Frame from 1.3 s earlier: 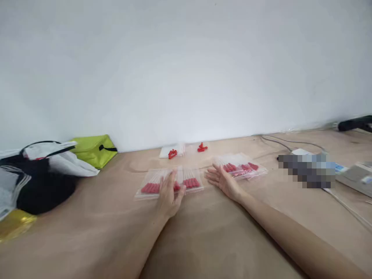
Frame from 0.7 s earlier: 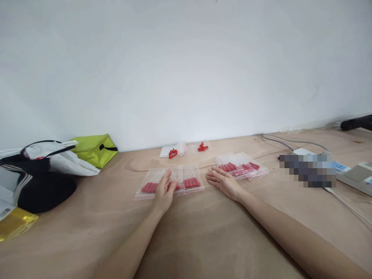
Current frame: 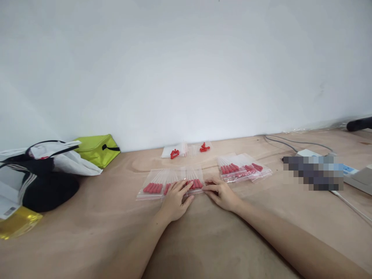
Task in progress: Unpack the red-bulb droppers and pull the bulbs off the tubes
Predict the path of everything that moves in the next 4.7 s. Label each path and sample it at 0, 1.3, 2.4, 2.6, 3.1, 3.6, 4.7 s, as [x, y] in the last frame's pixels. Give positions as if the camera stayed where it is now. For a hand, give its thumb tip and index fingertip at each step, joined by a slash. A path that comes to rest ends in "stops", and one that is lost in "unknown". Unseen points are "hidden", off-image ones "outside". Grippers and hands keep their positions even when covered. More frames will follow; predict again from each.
clear zip bag: [194, 180] [196, 181] [196, 185] [199, 182] [197, 193] stops
left hand: [192, 197]/[194, 183] [196, 193]/[197, 195] [187, 185]/[190, 180] [186, 188]/[191, 180] [194, 203]/[198, 187] [192, 199]/[195, 186] [192, 199]/[195, 186]
right hand: [207, 191]/[200, 191] [203, 192]/[201, 194] [205, 196]/[204, 199] [211, 180]/[210, 179] [208, 189]/[203, 187] [206, 189]/[204, 185] [205, 191]/[203, 189]

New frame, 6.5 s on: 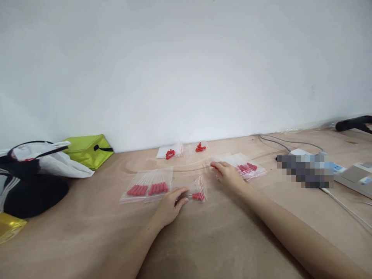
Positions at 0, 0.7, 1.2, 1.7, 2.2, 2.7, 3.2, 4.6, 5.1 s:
clear zip bag: [192, 192] [192, 192] [191, 193] [192, 191] [195, 193] [194, 195] [193, 196] [139, 182] [141, 187]
clear zip bag: [160, 184] [160, 184] [160, 184] [160, 184] [160, 184] [160, 184] [160, 184] [160, 184] [183, 183]
bunch of red-bulb droppers: [195, 196] [194, 196] [196, 195] [205, 188] [218, 163] [212, 173] stops
left hand: [186, 198]/[189, 191] [186, 198]/[189, 190] [187, 199]/[191, 190] [188, 205]/[195, 189] [192, 211]/[199, 198] [184, 193]/[184, 186] [182, 194]/[182, 192] [161, 194]/[170, 183] [184, 196]/[186, 197]
right hand: [215, 169]/[209, 166] [206, 188]/[205, 186] [201, 201]/[200, 196] [208, 195]/[205, 190] [218, 164]/[217, 162] [209, 179]/[212, 173] [212, 178]/[211, 178] [211, 181]/[210, 179] [206, 187]/[204, 184]

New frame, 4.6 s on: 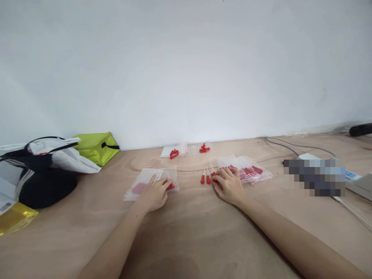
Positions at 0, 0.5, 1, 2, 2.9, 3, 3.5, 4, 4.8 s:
clear zip bag: [169, 179] [188, 182] [187, 183] [185, 180] [185, 181] [184, 181] [185, 183] [191, 201] [190, 199]
left hand: [164, 192]/[173, 182] [187, 196]/[188, 197] [188, 193]/[188, 197] [189, 191]/[190, 196] [190, 191]/[192, 194] [191, 192]/[193, 196] [184, 187]/[187, 188] [188, 209]/[193, 198] [186, 206]/[189, 197]
right hand: [215, 182]/[213, 180] [210, 188]/[208, 185] [198, 194]/[197, 194] [193, 191]/[195, 195] [196, 191]/[193, 194] [195, 192]/[194, 195] [198, 195]/[195, 200] [207, 194]/[202, 194] [200, 209]/[198, 196]

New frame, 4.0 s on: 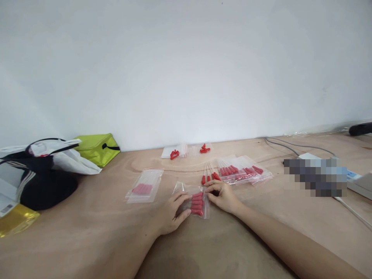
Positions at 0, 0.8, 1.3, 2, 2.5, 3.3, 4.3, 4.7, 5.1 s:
bunch of red-bulb droppers: hidden hidden [199, 199] [216, 185] [216, 167] [212, 173] stops
bunch of red-bulb droppers: hidden hidden hidden [195, 195] [195, 195] [195, 196] [197, 201] [201, 202] [215, 187]
right hand: [208, 194]/[203, 195] [201, 209]/[199, 197] [203, 204]/[206, 203] [220, 188]/[217, 183] [216, 169]/[214, 167] [207, 183]/[206, 180] [202, 206]/[207, 197] [204, 208]/[209, 202] [219, 193]/[217, 188]

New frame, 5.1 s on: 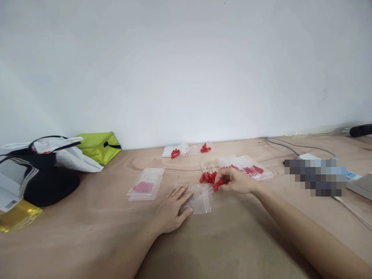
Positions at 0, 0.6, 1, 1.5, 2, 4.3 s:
clear zip bag: [196, 199] [196, 200] [196, 201] [193, 200] [186, 202] [152, 186]
bunch of red-bulb droppers: [216, 186] [219, 169] [216, 174] hidden hidden hidden
right hand: [220, 191]/[218, 187] [218, 172]/[211, 169] [214, 180]/[206, 176] [211, 178]/[208, 176] [211, 180]/[209, 179] [213, 183]/[210, 182]

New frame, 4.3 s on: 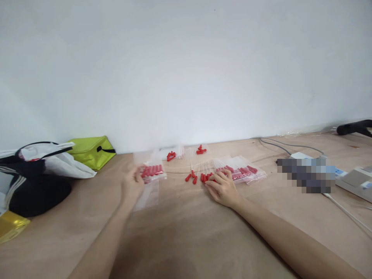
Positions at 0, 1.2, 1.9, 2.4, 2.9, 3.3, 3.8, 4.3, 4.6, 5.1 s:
clear zip bag: hidden [186, 205] [186, 204] [189, 207] [189, 208] [192, 204] [193, 204] stops
bunch of red-bulb droppers: hidden hidden hidden hidden hidden hidden hidden [194, 203] [200, 203] [206, 202]
right hand: [209, 185]/[206, 185] [206, 201]/[206, 199] [204, 203]/[202, 205] [209, 200]/[206, 205] [207, 200]/[210, 207] [212, 203]/[205, 204] [201, 219]/[202, 202] [198, 218]/[196, 202] [203, 211]/[201, 202] [208, 209]/[204, 200]

